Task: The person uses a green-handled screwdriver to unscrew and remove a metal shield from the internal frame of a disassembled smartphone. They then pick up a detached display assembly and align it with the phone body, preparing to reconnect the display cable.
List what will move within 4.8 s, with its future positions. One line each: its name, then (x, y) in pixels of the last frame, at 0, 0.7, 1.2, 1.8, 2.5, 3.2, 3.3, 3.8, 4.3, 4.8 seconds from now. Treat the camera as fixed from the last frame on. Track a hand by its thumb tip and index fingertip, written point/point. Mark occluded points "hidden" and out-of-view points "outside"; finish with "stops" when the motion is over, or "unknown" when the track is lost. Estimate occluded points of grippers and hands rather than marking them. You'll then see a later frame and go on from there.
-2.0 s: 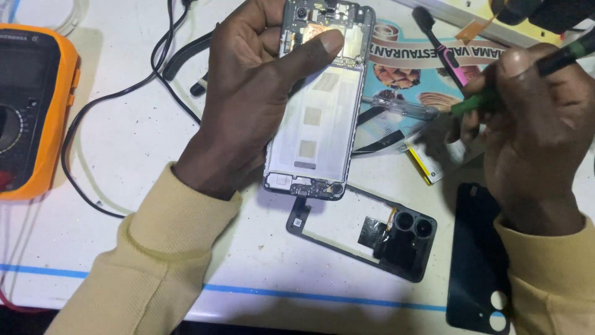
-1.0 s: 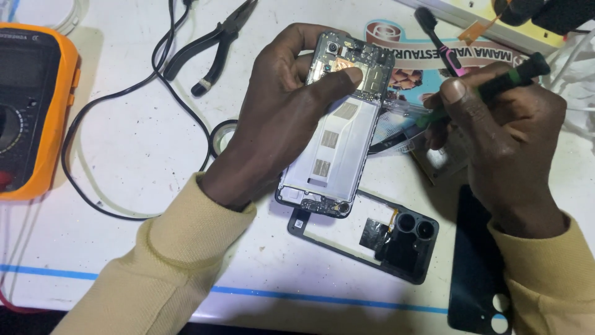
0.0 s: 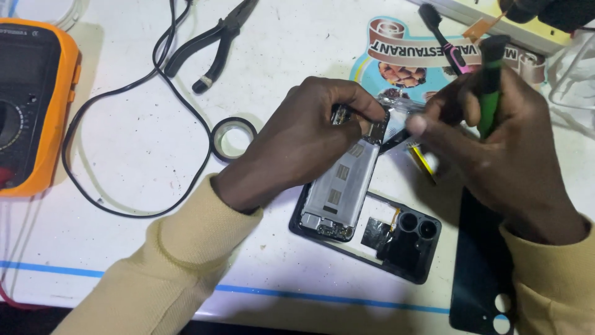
opened smartphone body: (343, 172) (347, 173) (369, 170) (380, 174) (381, 168) (381, 168) (381, 167) (384, 157) stops
green-handled screwdriver: (489, 104) (403, 127) (518, 126) (532, 137) (528, 96) (525, 101) (522, 101) (523, 96) (519, 97) (516, 99)
left hand: (362, 122)/(385, 122) (362, 122)/(382, 121) (413, 116)/(416, 117) (407, 110)/(410, 107) (410, 107)/(410, 98) (409, 103)/(411, 100) (410, 101)/(411, 99) (398, 115)/(406, 78) (401, 111)/(406, 84) (400, 111)/(395, 97)
right hand: (410, 123)/(442, 111) (411, 165)/(408, 149) (426, 100)/(485, 135) outside/(521, 108) (568, 77)/(537, 82) (558, 86)/(531, 91) (550, 85)/(530, 91) (510, 87)/(528, 72) (502, 88)/(487, 86) (491, 86)/(478, 90)

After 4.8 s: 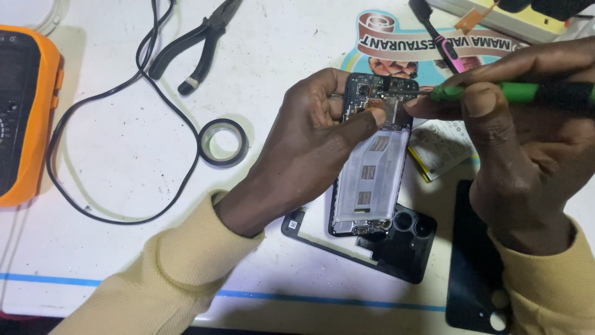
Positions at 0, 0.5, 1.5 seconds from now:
green-handled screwdriver: (502, 93) (497, 93) (416, 61)
left hand: (385, 109)/(381, 94) (383, 111)/(383, 100) (367, 107)/(354, 113)
right hand: (476, 81)/(464, 85) (469, 85)/(459, 82) (386, 55)/(427, 58)

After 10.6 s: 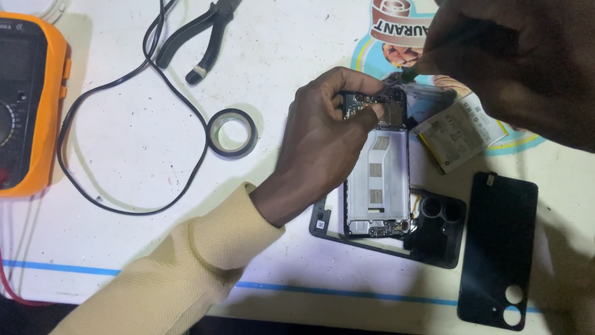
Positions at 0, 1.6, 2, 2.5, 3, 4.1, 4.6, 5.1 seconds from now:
green-handled screwdriver: hidden (418, 72) (429, 66) (432, 66) (442, 63) (436, 66) (435, 69) (472, 31)
left hand: (378, 107)/(383, 92) (383, 110)/(385, 98) (384, 110)/(387, 95) (385, 111)/(388, 97) (386, 112)/(390, 93) (385, 110)/(377, 81) (386, 110)/(379, 83) (384, 97)/(385, 73)

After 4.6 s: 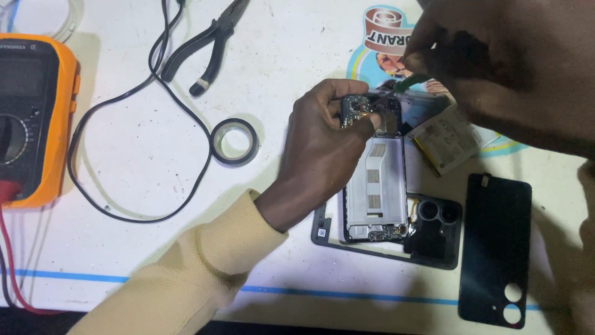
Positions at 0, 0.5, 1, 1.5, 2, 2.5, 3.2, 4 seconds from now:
opened smartphone body: (374, 167) (376, 162) (383, 144) (378, 110) (357, 98) (357, 122) (384, 133) (409, 118)
green-handled screwdriver: (420, 76) (454, 40) (528, 29) (511, 74) (556, 66) (555, 67) (578, 68) (575, 87)
left hand: (376, 115)/(370, 90) (373, 104)/(374, 80) (375, 81)/(377, 55) (342, 53)/(341, 19) (331, 27)/(331, 21) (345, 43)/(360, 33) (364, 60)/(376, 57) (408, 103)/(403, 45)
right hand: (417, 85)/(416, 63) (483, 64)/(469, 29) (465, 46)/(480, 66) (426, 95)/(473, 101) (440, 74)/(509, 81) (445, 90)/(504, 89) (485, 42)/(545, 81) (453, 70)/(516, 101)

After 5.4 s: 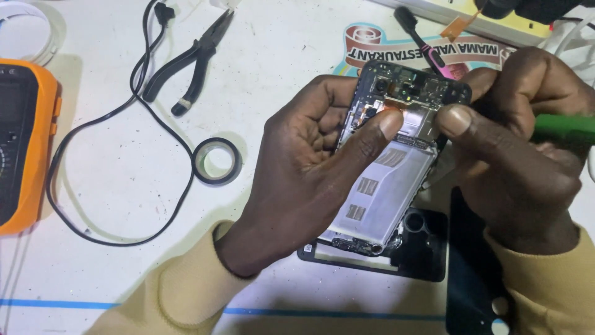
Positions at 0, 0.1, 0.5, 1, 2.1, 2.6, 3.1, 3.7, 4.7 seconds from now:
opened smartphone body: (390, 156) (388, 157) (374, 144) (356, 141) (340, 144) (342, 132) (341, 127) (342, 131) (335, 129)
green-handled screwdriver: (553, 128) (552, 130) (548, 121) (522, 125) (566, 77) (543, 117) (518, 132) (515, 133) (485, 194)
left hand: (394, 122)/(392, 103) (393, 121)/(388, 100) (372, 104)/(364, 92) (401, 141)/(355, 69) (385, 135)/(361, 70) (388, 127)/(362, 80) (383, 123)/(347, 105) (386, 127)/(334, 111) (381, 116)/(333, 103)
right hand: (452, 112)/(511, 131) (439, 118)/(509, 132) (447, 121)/(507, 125) (415, 123)/(483, 128) (585, 55)/(544, 45) (484, 114)/(488, 86) (468, 131)/(476, 107) (471, 130)/(472, 107) (431, 156)/(414, 122)

